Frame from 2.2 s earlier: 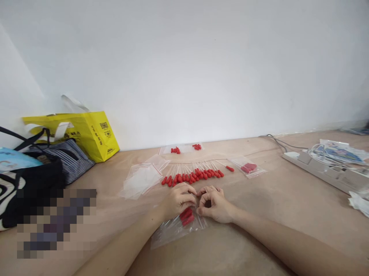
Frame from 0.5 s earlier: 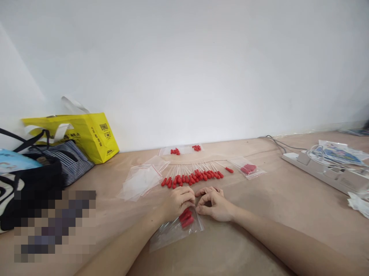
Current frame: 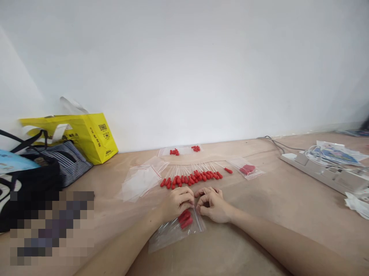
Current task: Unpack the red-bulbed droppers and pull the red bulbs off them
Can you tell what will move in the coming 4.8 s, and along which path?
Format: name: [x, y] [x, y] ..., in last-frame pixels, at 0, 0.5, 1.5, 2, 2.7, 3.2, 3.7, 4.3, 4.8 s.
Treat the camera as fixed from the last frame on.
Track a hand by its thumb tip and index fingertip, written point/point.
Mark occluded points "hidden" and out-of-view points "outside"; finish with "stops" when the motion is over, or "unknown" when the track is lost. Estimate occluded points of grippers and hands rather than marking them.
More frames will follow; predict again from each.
clear zip bag: [175, 231] [175, 231] [175, 231] [178, 228] [178, 227] [178, 227] [178, 227] [178, 231] [190, 210]
left hand: [193, 202]/[193, 208] [194, 203]/[195, 208] [193, 203]/[194, 207] [193, 202]/[196, 204] [190, 200]/[192, 206] [190, 199]/[192, 205] [192, 200]/[196, 207] [197, 206]/[191, 214] [189, 217]/[193, 197]
right hand: [199, 211]/[197, 215] [197, 206]/[195, 214] [199, 208]/[197, 214] [199, 204]/[196, 209] [208, 205]/[199, 204] [199, 206]/[197, 208] [200, 204]/[198, 208] [197, 209]/[203, 214] [209, 203]/[209, 209]

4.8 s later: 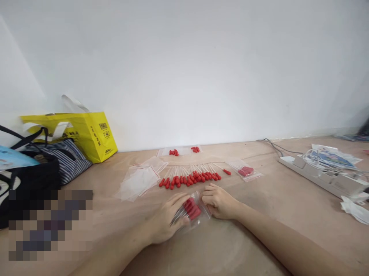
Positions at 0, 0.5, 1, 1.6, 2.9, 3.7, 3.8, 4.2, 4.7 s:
bunch of red-bulbed droppers: [192, 215] [193, 212] [192, 211] [194, 210] [217, 195] [224, 164] [222, 165] [221, 169] [220, 171]
right hand: [207, 204]/[207, 210] [203, 200]/[195, 200] [201, 222]/[199, 202] [202, 221]/[199, 205] [223, 202]/[216, 191] [225, 166]/[223, 164] [222, 168]/[220, 166] [218, 169]/[219, 167] [224, 170]/[222, 168]

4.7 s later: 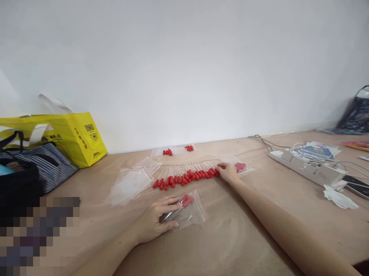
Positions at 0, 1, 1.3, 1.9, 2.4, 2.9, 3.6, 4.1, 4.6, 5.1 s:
clear zip bag: [185, 212] [185, 214] [186, 212] [184, 212] [184, 213] [170, 216] [134, 188] [135, 198] [130, 195] [131, 192]
bunch of red-bulbed droppers: [182, 204] [182, 205] [182, 205] [187, 210] [196, 206] [212, 181] [178, 172] [178, 174] stops
left hand: [178, 226]/[184, 205] [176, 217]/[181, 204] [176, 218]/[183, 203] [177, 223]/[183, 205] [177, 224]/[183, 205] [160, 226]/[159, 205] [128, 190]/[124, 186] [132, 190]/[131, 188] [143, 195]/[139, 186] [137, 188]/[136, 183]
right hand: [218, 168]/[216, 166] [202, 200]/[201, 202] [193, 206]/[192, 200] [193, 216]/[195, 205] [201, 213]/[199, 205] [215, 179]/[213, 176] [179, 174]/[175, 175] [175, 178]/[177, 176] [217, 165]/[217, 163] [236, 166]/[243, 168]

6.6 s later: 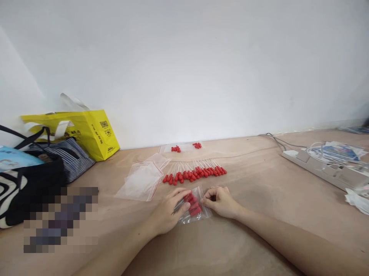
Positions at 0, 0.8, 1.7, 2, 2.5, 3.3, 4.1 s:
clear zip bag: [190, 207] [189, 211] [186, 213] [186, 213] [187, 216] [187, 212] [189, 206]
left hand: [189, 204]/[194, 192] [196, 197]/[204, 198] [195, 194]/[199, 201] [196, 194]/[200, 201] [199, 198]/[197, 207] [194, 195]/[200, 196] [183, 221]/[190, 199]
right hand: [202, 200]/[208, 208] [207, 199]/[207, 208] [204, 200]/[203, 204] [205, 198]/[206, 202] [201, 208]/[198, 204] [206, 198]/[209, 202] [200, 209]/[195, 197]

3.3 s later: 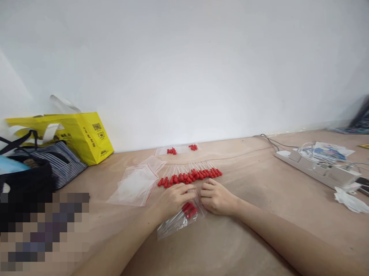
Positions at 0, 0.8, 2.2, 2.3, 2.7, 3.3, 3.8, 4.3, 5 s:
clear zip bag: [180, 218] [182, 211] stops
bunch of red-bulbed droppers: [187, 215] [187, 214] [197, 207] [199, 206] [205, 201] [217, 183] [203, 165] [188, 170] [186, 174]
left hand: [189, 198]/[195, 199] [178, 226]/[185, 203] [177, 224]/[183, 202] stops
right hand: [201, 201]/[204, 205] [195, 213]/[190, 201] [207, 217]/[202, 201] [207, 216]/[203, 202] [214, 211]/[206, 197] [222, 185]/[218, 181] [205, 168]/[205, 163] [190, 173]/[185, 169] [184, 180]/[183, 173]

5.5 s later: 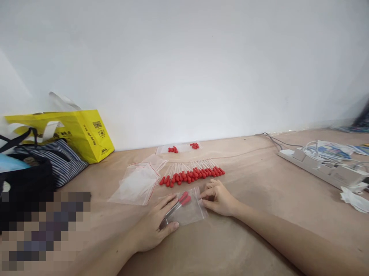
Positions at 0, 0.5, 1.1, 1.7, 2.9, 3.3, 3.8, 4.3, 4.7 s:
clear zip bag: [185, 209] [186, 211] [187, 211] [187, 211] [177, 220] [180, 213] stops
bunch of red-bulbed droppers: [180, 204] [187, 211] [201, 206] [210, 193] [173, 200] [165, 175] [168, 176] stops
left hand: [177, 224]/[181, 199] [179, 226]/[183, 203] [178, 226]/[183, 204] [178, 226]/[182, 204] [174, 191]/[174, 194] [171, 172]/[167, 173] [176, 173]/[170, 172] [174, 192]/[171, 192] [172, 204]/[167, 203]
right hand: [200, 203]/[199, 202] [194, 219]/[194, 202] [206, 212]/[207, 203] [213, 198]/[214, 192] [188, 219]/[188, 208] [197, 213]/[198, 206] [196, 220]/[196, 207] [197, 215]/[196, 207] [198, 209]/[197, 204]

